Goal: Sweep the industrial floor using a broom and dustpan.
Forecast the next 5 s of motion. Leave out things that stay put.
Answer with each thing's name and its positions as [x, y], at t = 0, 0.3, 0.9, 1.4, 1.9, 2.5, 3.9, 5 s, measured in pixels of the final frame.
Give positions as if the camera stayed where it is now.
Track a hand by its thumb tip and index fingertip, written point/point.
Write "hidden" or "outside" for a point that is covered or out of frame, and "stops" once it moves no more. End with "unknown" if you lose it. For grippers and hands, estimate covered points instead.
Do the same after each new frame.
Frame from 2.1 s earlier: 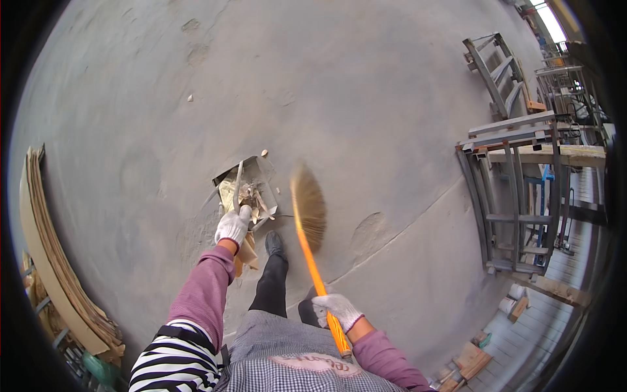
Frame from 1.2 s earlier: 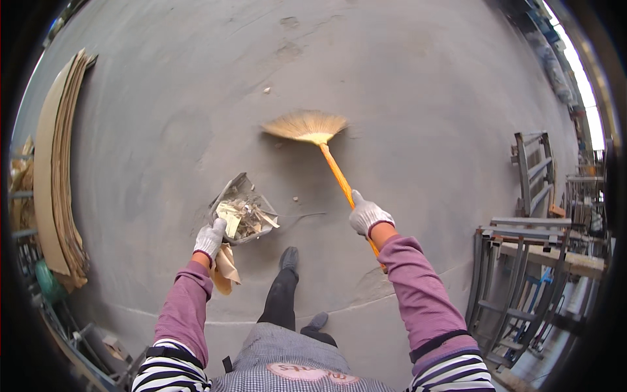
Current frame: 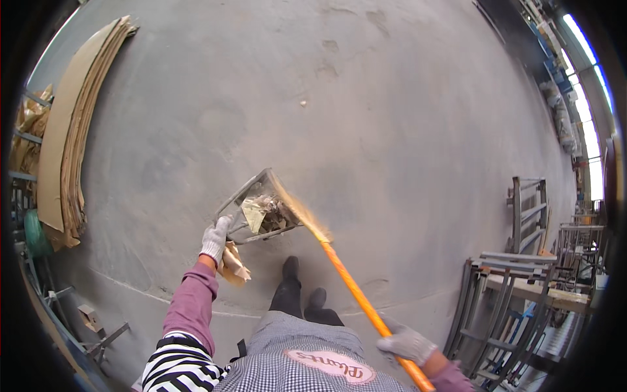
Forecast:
straw broom with orange handle: [335, 260] [384, 194] [368, 116] [325, 42] outside outside outside outside
long-handled metal dustpan: [260, 208] [264, 130] [171, 55] [153, 81] [153, 44] outside outside outside
crumpled brown paper scrap: [233, 265] [234, 200] [158, 122] [136, 109] [138, 63] [158, 4] outside outside
left hand: [225, 217]/[227, 228] [204, 154]/[213, 169] [123, 94]/[131, 101] [106, 100]/[117, 102] [114, 55]/[121, 62] outside/[157, 2] outside outside
right hand: [381, 345]/[379, 318] [450, 321]/[443, 285] [374, 112]/[373, 114] [320, 41]/[321, 43] outside outside outside outside

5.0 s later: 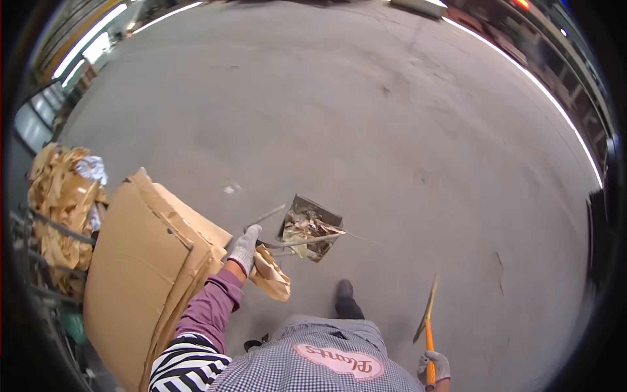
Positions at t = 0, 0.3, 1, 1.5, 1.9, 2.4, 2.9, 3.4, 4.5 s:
straw broom with orange handle: [429, 331] [399, 219] [235, 92] [191, 62] [157, 72] [132, 91] [128, 92] [117, 95] [103, 126]
long-handled metal dustpan: [308, 230] [227, 172] [168, 116] [126, 94] [114, 91] [98, 100] [92, 112] [88, 116] [80, 136]
crumpled brown paper scrap: [270, 275] [230, 226] [171, 148] [131, 119] [114, 114] [99, 118] [94, 126] [89, 128] [76, 142]
left hand: [258, 226]/[260, 237] [209, 184]/[215, 192] [154, 136]/[157, 139] [122, 110]/[125, 113] [108, 107]/[110, 111] [95, 114]/[97, 118] [90, 123]/[92, 126] [84, 127]/[86, 129] [74, 143]/[73, 146]
right hand: [427, 350]/[426, 354] [421, 223]/[423, 229] [299, 103]/[299, 106] [196, 67]/[198, 66] [162, 73]/[164, 76] [134, 88]/[135, 88] [129, 91]/[129, 92] [118, 92]/[119, 93] [109, 107]/[110, 108]

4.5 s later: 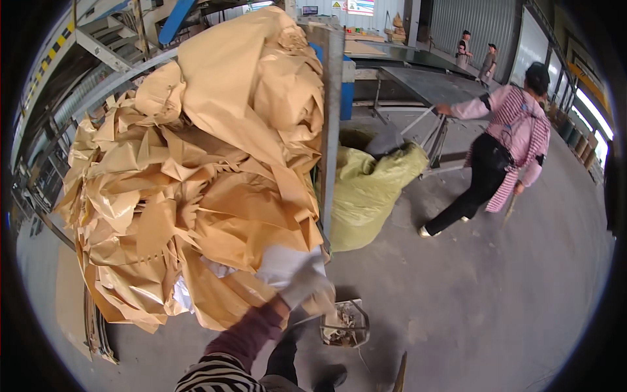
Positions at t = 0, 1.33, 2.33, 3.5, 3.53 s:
straw broom with orange handle: [401, 374] outside [539, 336] [540, 169] [536, 166]
long-handled metal dustpan: [344, 323] [382, 313] [466, 280] [508, 186] [508, 185]
left hand: [330, 277]/[329, 261] [324, 331]/[331, 305] [446, 264]/[441, 267] [504, 189]/[505, 191] [504, 188]/[505, 190]
right hand: outside outside [538, 362]/[536, 365] [560, 193]/[560, 196] [556, 188]/[557, 192]

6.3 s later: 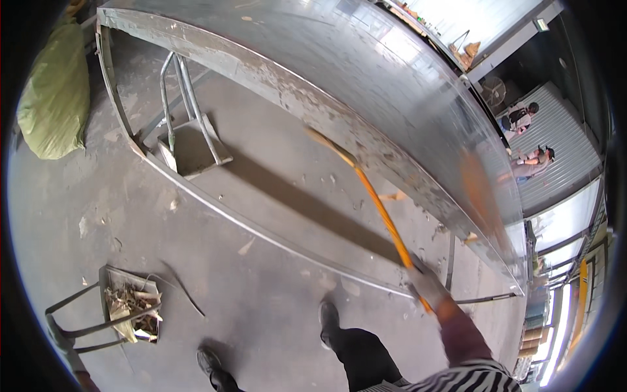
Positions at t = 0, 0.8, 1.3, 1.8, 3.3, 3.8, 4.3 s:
straw broom with orange handle: [372, 194] [384, 212] [315, 142] [415, 233] hidden [439, 291] [451, 288]
right hand: [411, 268]/[408, 256] [433, 285]/[433, 266] [334, 170]/[335, 165] [414, 239]/[414, 240] [445, 268]/[443, 264] [441, 324]/[438, 320] [451, 293]/[447, 292]

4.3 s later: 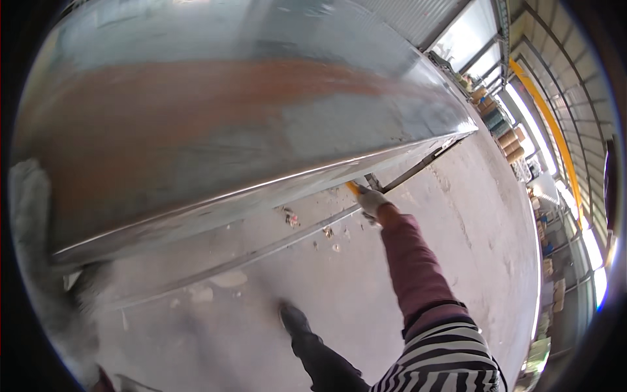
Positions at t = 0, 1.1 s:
straw broom with orange handle: [354, 188] [391, 259]
right hand: [359, 195]/[355, 195] [507, 260]/[492, 265]

